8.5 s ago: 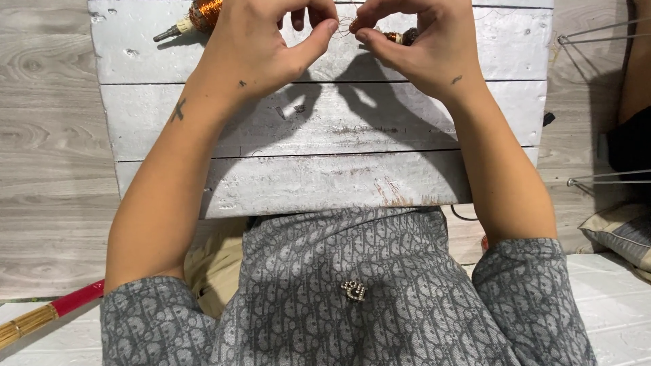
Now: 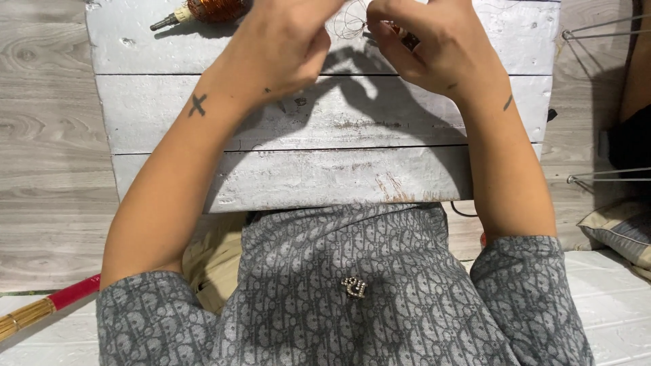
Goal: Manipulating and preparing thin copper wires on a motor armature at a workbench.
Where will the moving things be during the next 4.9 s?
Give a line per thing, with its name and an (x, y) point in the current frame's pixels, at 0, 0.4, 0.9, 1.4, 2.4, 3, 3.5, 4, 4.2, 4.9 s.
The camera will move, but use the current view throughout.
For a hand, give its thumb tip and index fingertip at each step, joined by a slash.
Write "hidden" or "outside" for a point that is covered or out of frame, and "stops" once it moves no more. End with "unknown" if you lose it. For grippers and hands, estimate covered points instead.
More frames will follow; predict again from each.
tangle of thin copper wire: (351, 22) (356, 41) (361, 51) (359, 47) (364, 33) (366, 27) (366, 26) (365, 23) stops
left hand: (308, 28)/(341, 14) (340, 27)/(367, 18) (361, 54)/(364, 40) (357, 34)/(341, 49) (363, 39)/(362, 34) (362, 28)/(357, 26) (365, 33)/(354, 36) (361, 26)/(350, 28) (362, 24)/(349, 26) (356, 17)/(353, 21)
right hand: (385, 21)/(376, 29) (390, 28)/(386, 24) (379, 40)/(398, 44) (347, 68)/(366, 53) (388, 23)/(374, 27) (381, 25)/(376, 34) (379, 26)/(372, 28) (373, 26)/(385, 32) (375, 28)/(382, 33) (374, 19)/(379, 33)

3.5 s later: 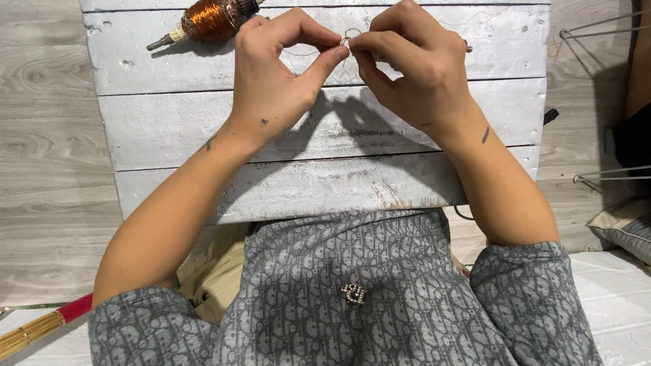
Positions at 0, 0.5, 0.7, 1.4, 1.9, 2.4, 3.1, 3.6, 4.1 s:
tangle of thin copper wire: (348, 40) (347, 37) (347, 37) (344, 36) (343, 36) (344, 36) (338, 30) (332, 27) (325, 21)
left hand: (347, 47)/(336, 51) (344, 40)/(333, 43) (345, 39)/(331, 41) (337, 33)/(335, 36) (334, 32)/(328, 36) (336, 30)/(330, 34) (325, 24)/(329, 23) (315, 21)/(318, 24) (294, 23)/(307, 22)
right hand: (362, 39)/(354, 42) (355, 39)/(366, 45) (358, 41)/(364, 46) (356, 33)/(362, 46) (354, 42)/(369, 51) (364, 37)/(365, 46) (394, 19)/(387, 16) unknown

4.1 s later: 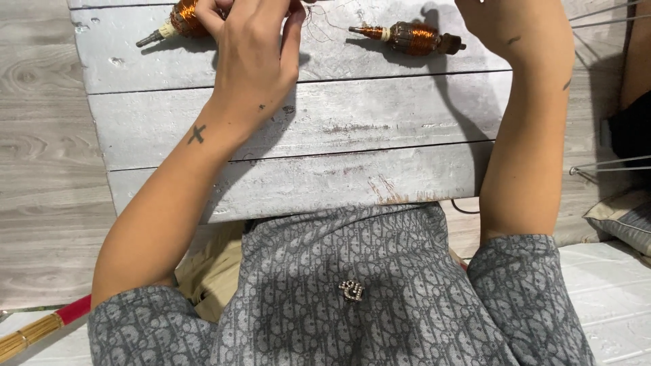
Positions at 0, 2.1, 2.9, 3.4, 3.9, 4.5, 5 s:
tangle of thin copper wire: (316, 16) (326, 30) (333, 29) (334, 29) (331, 28) stops
left hand: (285, 18)/(298, 17) (312, 23)/(320, 9) (325, 18)/(322, 12) (324, 22)/(318, 12) (324, 25)/(318, 17) (322, 26)/(320, 24) (324, 26)/(319, 24)

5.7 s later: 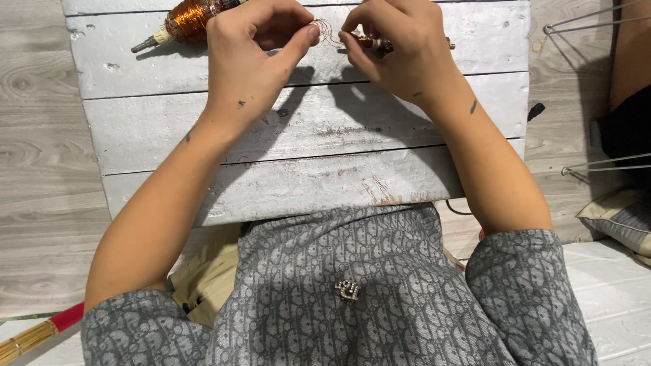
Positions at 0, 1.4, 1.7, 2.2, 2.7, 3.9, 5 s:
tangle of thin copper wire: (324, 30) (321, 36) (322, 37) (324, 37) (332, 40) (337, 51) (336, 51)
left hand: (316, 28)/(314, 27) (316, 33)/(314, 32) (316, 35)/(317, 30) (319, 34)/(320, 31) (324, 46)/(333, 40) (332, 57)/(330, 52) (330, 51)/(325, 49)
right hand: (346, 27)/(350, 36) (330, 37)/(333, 47) (333, 37)/(329, 45) (332, 36)/(333, 35) (336, 39)/(330, 36) (352, 35)/(340, 40) (328, 13)/outside

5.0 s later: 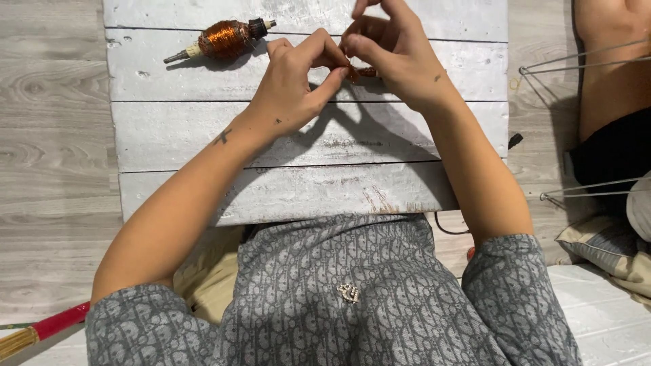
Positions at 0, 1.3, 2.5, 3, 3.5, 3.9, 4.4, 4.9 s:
tangle of thin copper wire: (351, 71) (347, 81) (340, 86) (345, 81) (350, 80) (351, 81) stops
left hand: (346, 71)/(342, 69) (344, 72)/(341, 74) (338, 80)/(341, 74) (338, 81)/(343, 87) (345, 78)/(343, 75) stops

